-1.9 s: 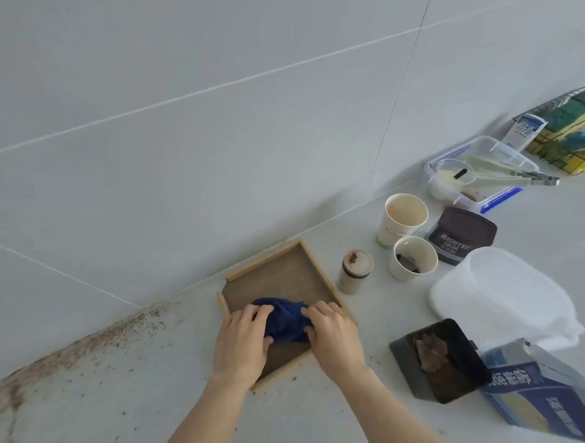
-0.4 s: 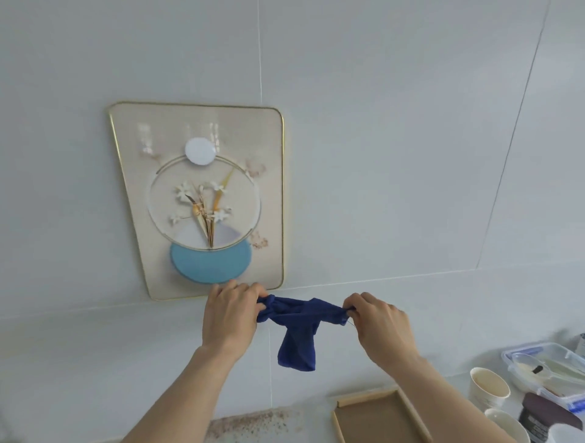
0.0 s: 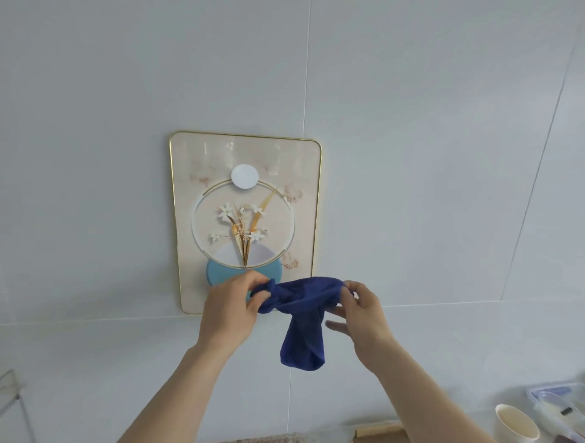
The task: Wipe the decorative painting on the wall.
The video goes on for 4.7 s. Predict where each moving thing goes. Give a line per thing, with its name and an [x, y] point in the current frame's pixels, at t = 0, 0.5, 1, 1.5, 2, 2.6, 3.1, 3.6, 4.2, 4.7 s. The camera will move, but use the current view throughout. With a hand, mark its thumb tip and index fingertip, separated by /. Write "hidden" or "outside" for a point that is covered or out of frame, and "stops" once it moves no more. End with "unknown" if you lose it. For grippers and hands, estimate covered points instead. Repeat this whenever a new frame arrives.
dark blue rag: [303, 315] [284, 330] [294, 243] [289, 274] [302, 243] [292, 295] [302, 249] [296, 308] [290, 191] [294, 180]
left hand: [264, 290]/[266, 285] [277, 295]/[287, 271] [283, 277]/[263, 223] [278, 283]/[261, 225] [277, 292]/[262, 225] [280, 283]/[262, 225] [278, 291]/[260, 225] [278, 291]/[262, 225] [267, 233]/[259, 199] [268, 232]/[258, 200]
right hand: [343, 292]/[335, 292] [296, 294]/[299, 283] [298, 253]/[292, 237] [297, 289]/[278, 281] [307, 253]/[297, 251] [299, 310]/[287, 302] [310, 255]/[300, 248] [310, 310]/[292, 301] [282, 210]/[284, 191] [294, 189]/[288, 175]

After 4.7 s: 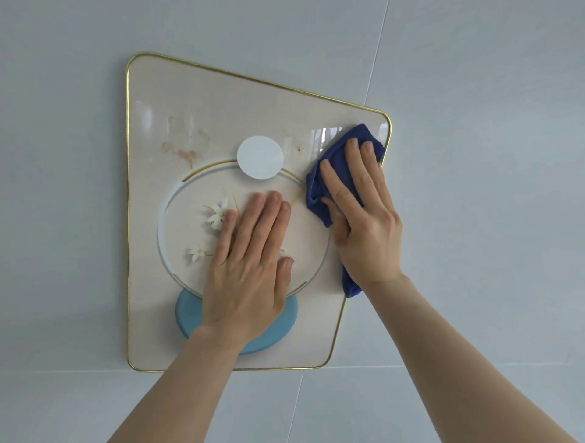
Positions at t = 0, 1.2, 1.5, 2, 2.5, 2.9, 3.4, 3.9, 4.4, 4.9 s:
dark blue rag: [340, 174] [346, 253] [320, 158] [285, 127] [323, 197] [335, 257] [226, 169] [202, 165] [185, 124] [172, 128]
left hand: [284, 253]/[276, 201] [287, 254]/[277, 192] [285, 269]/[266, 192] [286, 273]/[264, 198] [284, 273]/[262, 195] [288, 280]/[266, 194] [208, 249]/[110, 156] [207, 253]/[118, 165] stops
right hand: [338, 188]/[331, 164] [359, 256]/[338, 244] [337, 181]/[317, 157] [294, 147]/[276, 129] [335, 216]/[319, 196] [350, 274]/[331, 253] [242, 165]/[225, 145] [217, 175]/[189, 160] [196, 112]/[173, 97] [185, 134]/[164, 122]

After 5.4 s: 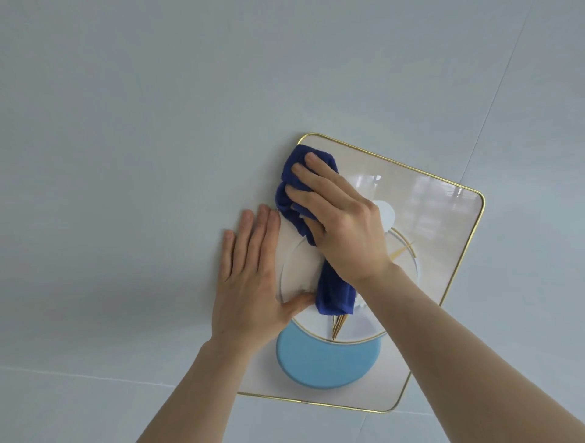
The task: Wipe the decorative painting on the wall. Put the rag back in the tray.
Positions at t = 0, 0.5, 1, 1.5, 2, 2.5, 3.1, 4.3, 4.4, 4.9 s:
dark blue rag: [302, 196] [321, 214] [327, 259] [337, 317] outside outside outside outside outside outside
left hand: [321, 289]/[267, 211] [322, 287]/[268, 211] [321, 287]/[267, 211] [307, 305]/[270, 208] [352, 394]/[336, 326] outside/[412, 425] [451, 431]/[436, 421] outside outside outside
right hand: [318, 194]/[305, 191] [330, 216]/[319, 206] [333, 263]/[320, 253] [342, 311]/[332, 313] [351, 370]/[356, 366] [473, 413]/[461, 376] outside outside outside outside

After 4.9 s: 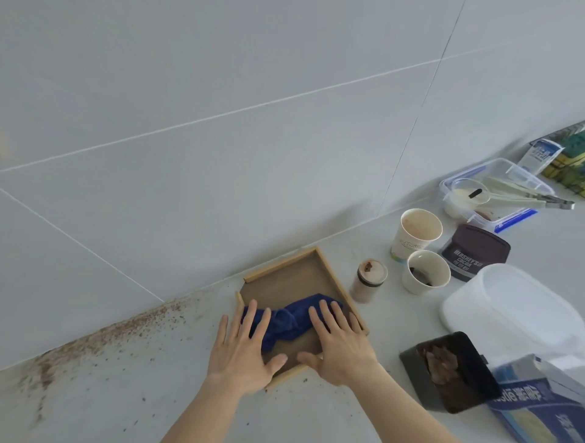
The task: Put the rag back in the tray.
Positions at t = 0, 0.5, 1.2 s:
left hand: [289, 354]/[269, 303] [237, 360]/[222, 292] outside
right hand: [299, 351]/[311, 304] [262, 361]/[287, 301] outside

